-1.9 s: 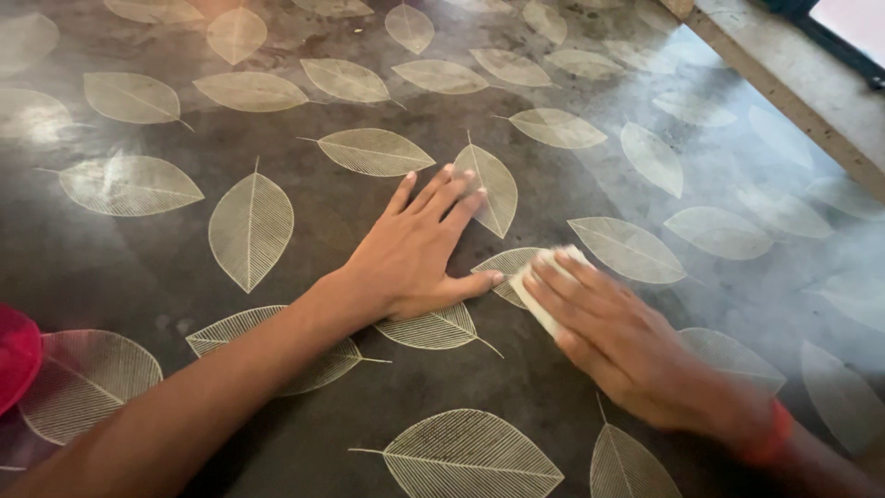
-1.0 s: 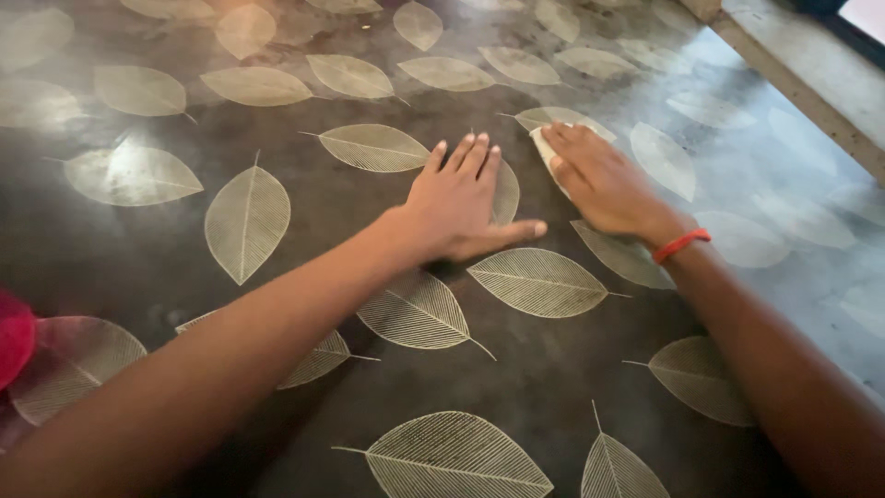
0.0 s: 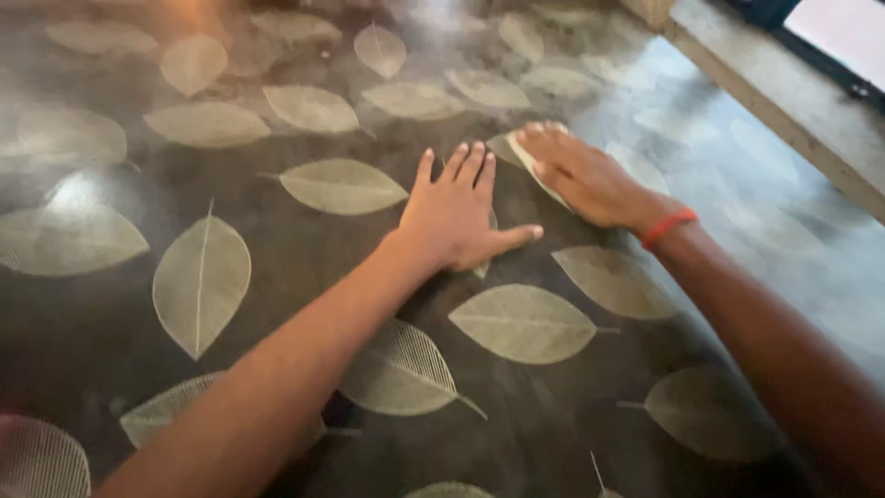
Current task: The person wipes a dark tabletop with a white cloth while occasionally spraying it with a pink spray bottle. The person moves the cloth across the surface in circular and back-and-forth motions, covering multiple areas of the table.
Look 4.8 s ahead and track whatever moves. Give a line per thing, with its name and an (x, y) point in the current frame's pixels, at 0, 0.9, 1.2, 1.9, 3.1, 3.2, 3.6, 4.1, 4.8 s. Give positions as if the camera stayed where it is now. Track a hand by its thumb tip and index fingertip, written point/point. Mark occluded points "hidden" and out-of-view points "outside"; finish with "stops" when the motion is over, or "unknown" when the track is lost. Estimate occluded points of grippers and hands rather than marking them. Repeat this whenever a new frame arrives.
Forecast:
white cloth: (538, 156) (545, 129) (571, 165) (571, 176) (531, 194) (527, 211) (558, 184) (548, 194) (556, 202)
left hand: (535, 236)/(483, 151) (537, 236)/(482, 151) (534, 235)/(480, 151) (533, 231)/(479, 149) (476, 189)/(480, 137) (478, 183)/(480, 135) (483, 185)/(477, 151) (475, 182)/(472, 161) (471, 186)/(468, 164)
right hand: (545, 167)/(527, 138) (545, 134)/(533, 111) (571, 168)/(556, 143) (578, 186)/(560, 158) (536, 241)/(511, 182) (537, 261)/(508, 197) (566, 210)/(540, 174) (561, 227)/(531, 186) (568, 222)/(540, 186)

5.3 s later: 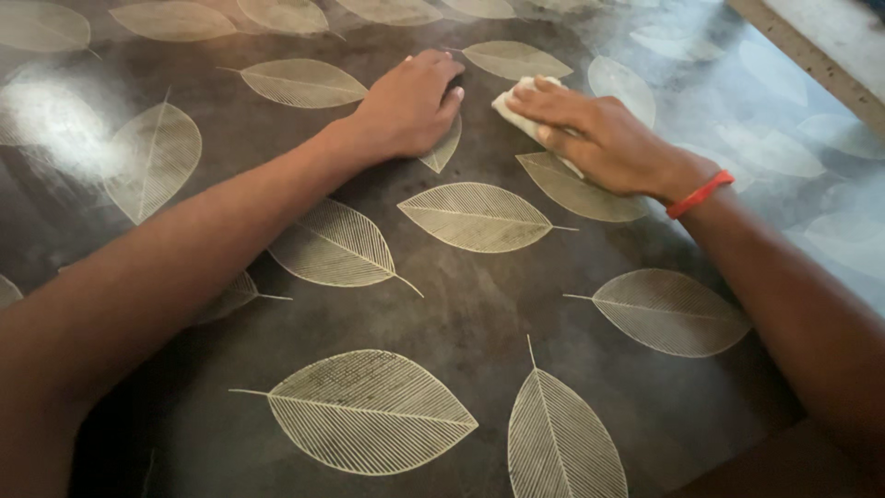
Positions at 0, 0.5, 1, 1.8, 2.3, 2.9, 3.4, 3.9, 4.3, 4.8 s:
white cloth: (530, 112) (528, 111) (540, 106) (553, 106) (596, 128) (618, 155) (601, 128) (673, 191) (655, 213) (589, 214)
right hand: (547, 132)/(517, 97) (547, 133)/(519, 99) (548, 128)/(515, 97) (549, 121)/(535, 98) (578, 132)/(580, 119) (593, 127)/(594, 121) (589, 131)/(579, 115) (647, 192)/(641, 183) (617, 206)/(619, 191) (529, 189)/(550, 169)

